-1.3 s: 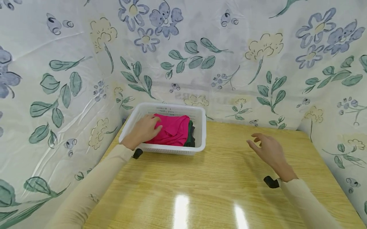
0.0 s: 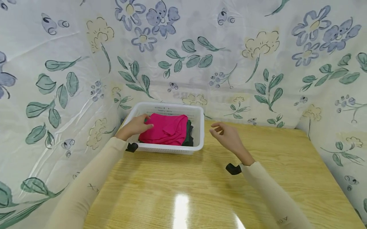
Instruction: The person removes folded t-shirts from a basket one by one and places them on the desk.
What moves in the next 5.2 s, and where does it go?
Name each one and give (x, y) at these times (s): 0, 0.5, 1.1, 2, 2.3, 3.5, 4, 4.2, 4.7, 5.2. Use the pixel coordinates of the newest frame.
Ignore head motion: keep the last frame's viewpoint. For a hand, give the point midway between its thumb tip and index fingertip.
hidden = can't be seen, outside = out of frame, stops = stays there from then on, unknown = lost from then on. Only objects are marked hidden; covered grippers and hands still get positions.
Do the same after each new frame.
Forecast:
folded pink t-shirt: (166, 130) (166, 130) (166, 130) (163, 131) (163, 131) (163, 129) (165, 127) (167, 126) (174, 125) (182, 123)
left hand: (144, 122) (143, 121) (143, 120) (147, 121) (147, 125) (145, 124) (147, 122) (149, 121) (156, 119) (163, 117)
right hand: (201, 129) (185, 126) (172, 127) (167, 128) (165, 128) (165, 129) (168, 125) (170, 124) (177, 123) (184, 121)

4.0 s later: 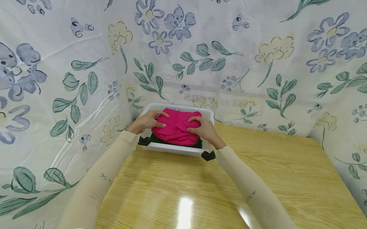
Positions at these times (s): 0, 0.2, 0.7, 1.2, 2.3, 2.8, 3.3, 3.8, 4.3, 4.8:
folded pink t-shirt: (177, 127) (179, 126) (186, 124) (193, 123) (209, 120) (218, 122) (228, 125) (235, 127) (238, 130) (238, 135)
left hand: (159, 121) (161, 120) (168, 119) (174, 117) (189, 115) (197, 116) (206, 119) (214, 122) (217, 125) (218, 129)
right hand: (179, 125) (181, 125) (187, 124) (194, 122) (211, 120) (220, 121) (229, 124) (235, 126) (237, 129) (236, 132)

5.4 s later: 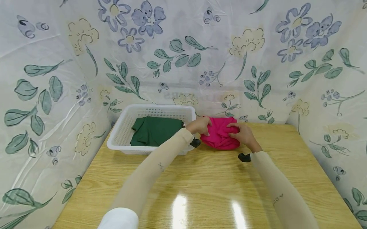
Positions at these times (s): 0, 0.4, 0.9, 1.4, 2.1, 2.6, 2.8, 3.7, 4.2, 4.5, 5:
left hand: (201, 130) (201, 132) (197, 135) (199, 135) (201, 124) (197, 118) (189, 117) (160, 117) (148, 119) (142, 119) (136, 121)
right hand: (218, 130) (217, 131) (218, 132) (218, 133) (222, 128) (217, 124) (212, 124) (187, 122) (175, 125) (168, 128) (163, 131)

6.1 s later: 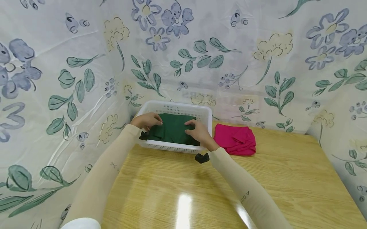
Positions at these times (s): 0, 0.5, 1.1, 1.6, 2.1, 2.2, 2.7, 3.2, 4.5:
folded green t-shirt: (173, 128) (173, 128) (173, 128) (175, 125) (181, 122) (182, 121) (188, 119) (196, 118) (220, 119)
left hand: (153, 122) (156, 124) (155, 124) (157, 120) (162, 117) (163, 117) (169, 115) (177, 114) (199, 115)
right hand: (176, 127) (174, 128) (174, 128) (177, 124) (183, 121) (184, 121) (191, 118) (200, 118) (224, 121)

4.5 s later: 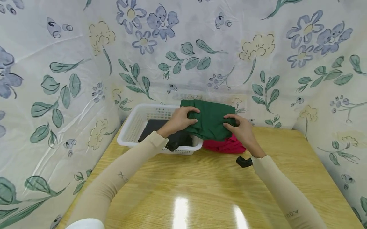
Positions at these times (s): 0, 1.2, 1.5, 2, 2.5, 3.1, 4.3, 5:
folded green t-shirt: (209, 120) (233, 121) (241, 124) (253, 129) (259, 132) (267, 137) (265, 142) (266, 142)
left hand: (189, 116) (214, 117) (222, 120) (234, 124) (242, 128) (251, 133) (245, 143) (243, 144)
right hand: (213, 121) (238, 124) (245, 127) (256, 132) (263, 136) (270, 140) stops

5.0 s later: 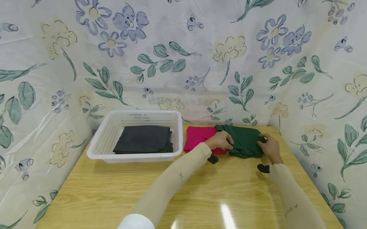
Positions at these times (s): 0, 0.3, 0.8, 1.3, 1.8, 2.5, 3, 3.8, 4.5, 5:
left hand: (223, 145) (219, 139) (212, 134) (197, 132) (183, 129) (165, 126) (149, 126) (132, 124) (125, 126) (124, 132)
right hand: (248, 137) (246, 133) (232, 129) (218, 127) (204, 128) (189, 130) (178, 130) (160, 132) (147, 137) (145, 138)

